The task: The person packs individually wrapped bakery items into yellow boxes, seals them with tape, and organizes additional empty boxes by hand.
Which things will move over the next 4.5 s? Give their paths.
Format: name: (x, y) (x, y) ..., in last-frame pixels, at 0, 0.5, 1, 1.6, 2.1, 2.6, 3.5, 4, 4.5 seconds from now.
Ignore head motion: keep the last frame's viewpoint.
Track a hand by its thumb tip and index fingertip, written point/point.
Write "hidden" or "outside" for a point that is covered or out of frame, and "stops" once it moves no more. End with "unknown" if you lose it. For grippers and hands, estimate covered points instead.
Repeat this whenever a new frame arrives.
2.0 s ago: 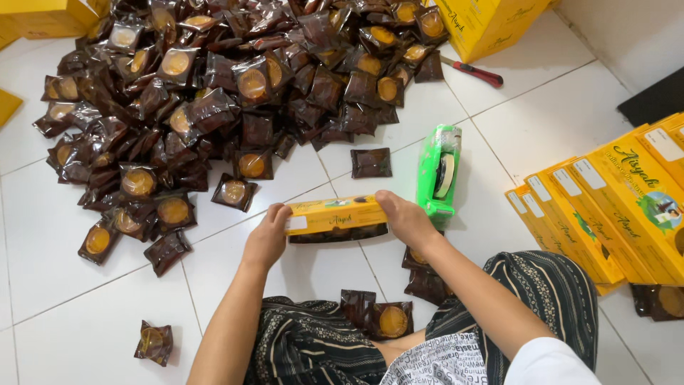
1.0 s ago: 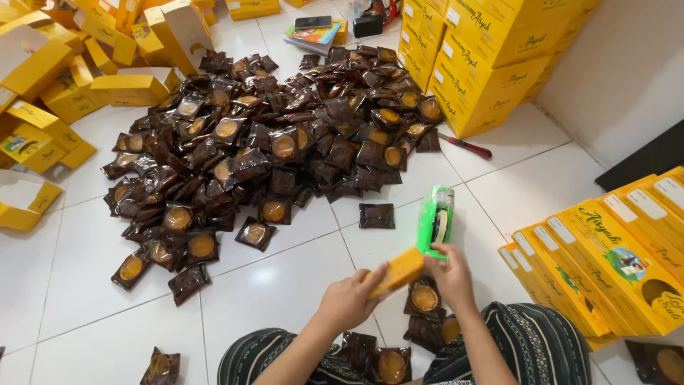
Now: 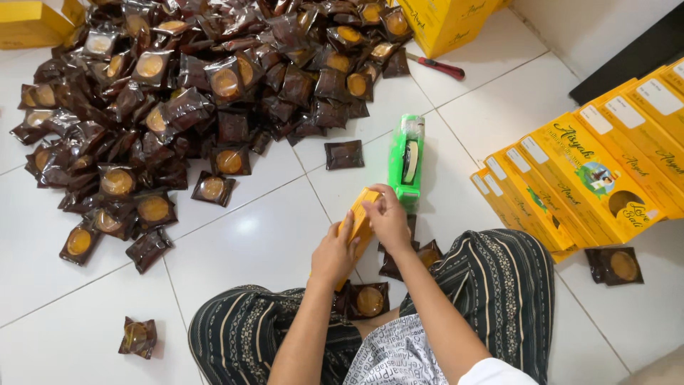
small yellow pastry box: (358, 227) (355, 229) (365, 204) (347, 233) (351, 218) (347, 230) (366, 237) (554, 203) (638, 175)
left hand: (357, 243)/(350, 218) (349, 273)/(325, 238) (360, 249)/(342, 223) (356, 237)/(337, 235) (356, 244)/(345, 241) (357, 250)/(349, 216) (363, 253)/(353, 228) (582, 382)/(614, 380) (417, 263)/(430, 229)
right hand: (365, 208)/(372, 210) (411, 196)/(407, 194) (353, 223)/(366, 205) (409, 204)/(411, 205) (369, 229)/(384, 214) (421, 188)/(420, 184) (393, 230)/(392, 222) (533, 240)/(556, 192) (577, 174)/(611, 128)

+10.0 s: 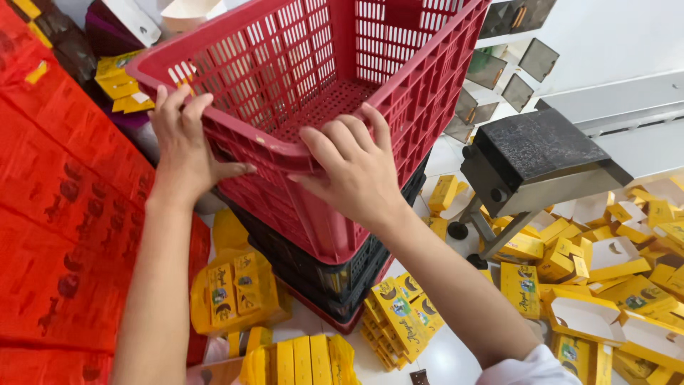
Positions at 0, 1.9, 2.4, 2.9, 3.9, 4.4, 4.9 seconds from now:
stack of red and black plastic crates: (326, 171) (350, 143) (324, 134) (317, 146) (333, 134) (362, 118) (388, 86)
right hand: (290, 179)/(310, 141) (413, 106)/(421, 89) (419, 119)/(428, 101) (308, 209)/(326, 203) (321, 174)/(333, 163) (365, 166)/(369, 139) (382, 121)/(393, 105)

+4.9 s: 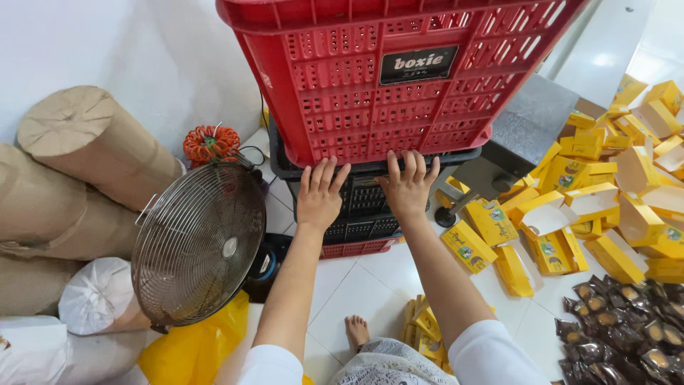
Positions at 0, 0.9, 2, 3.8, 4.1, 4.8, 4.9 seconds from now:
stack of red and black plastic crates: (369, 128) (350, 69) (364, 141) stops
left hand: (335, 188)/(354, 165) (301, 139)/(309, 94) (190, 308)/(187, 299) unknown
right hand: (377, 178)/(393, 156) (332, 114)/(350, 90) (261, 247)/(252, 237) (138, 335)/(133, 330) outside outside outside

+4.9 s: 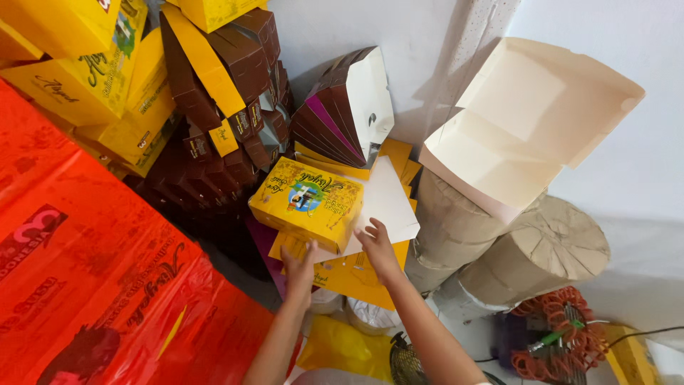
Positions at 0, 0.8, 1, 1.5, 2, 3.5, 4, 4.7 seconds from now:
large yellow printed box: (306, 203) (287, 261) (296, 241) (338, 177) (316, 175) (316, 160) stops
white unfolded cardboard sheet: (383, 206) (359, 208) (374, 201) (371, 211) (383, 193) (386, 171) (386, 176) (387, 177)
bunch of flat yellow box sheets: (347, 273) (347, 273) (347, 273) (347, 273) (347, 273) (369, 233) (370, 231) (367, 219)
left hand: (316, 247)/(284, 248) (252, 300)/(266, 291) (257, 280)/(275, 268) (324, 204)/(316, 198) (307, 203)/(326, 215) (296, 173)/(329, 187) (296, 171)/(330, 186) (319, 194)/(317, 217)
right hand: (357, 234)/(371, 226) (388, 240)/(426, 240) (400, 229)/(412, 229) (392, 210)/(396, 200) (409, 214)/(411, 212) (412, 245)/(411, 249) (406, 235)/(402, 242) (409, 204)/(404, 201)

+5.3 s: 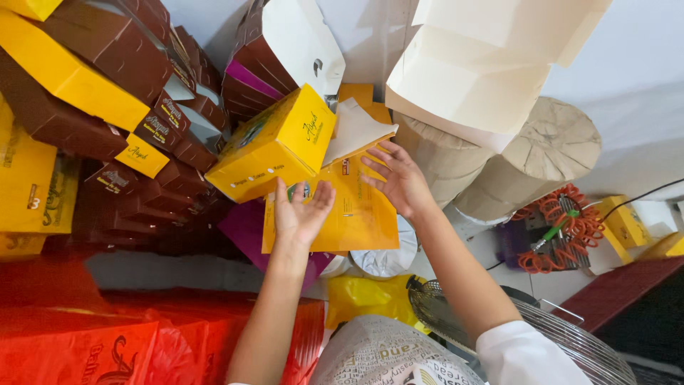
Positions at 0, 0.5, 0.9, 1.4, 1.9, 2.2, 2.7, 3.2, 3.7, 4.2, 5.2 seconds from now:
large yellow printed box: (273, 144) (274, 140) (275, 139) (271, 143) (279, 139) (287, 134) (278, 135) (268, 137) (295, 149) (327, 181) hidden
white unfolded cardboard sheet: (356, 128) (351, 119) (351, 120) (352, 125) (354, 124) (357, 120) (355, 125) (347, 118) (374, 142) (401, 171) hidden
bunch of flat yellow box sheets: (347, 209) (354, 185) (351, 165) (343, 177) (341, 161) (342, 151) (331, 182) (370, 225) (455, 283) outside outside
left hand: (276, 183)/(303, 188) (256, 173)/(297, 157) (253, 172)/(294, 152) (253, 175)/(297, 156) (254, 175)/(298, 158) (252, 173)/(298, 156) (241, 177)/(296, 173) (248, 165)/(273, 157) (282, 189)/(308, 187) (468, 317)/(475, 323) outside
right hand: (387, 164)/(383, 149) (385, 203)/(386, 210) (357, 146)/(354, 157) (365, 166)/(381, 171) (334, 167)/(360, 155) (327, 164)/(342, 146) (340, 168)/(359, 160) (394, 217)/(393, 193) (515, 362)/(504, 332) outside outside

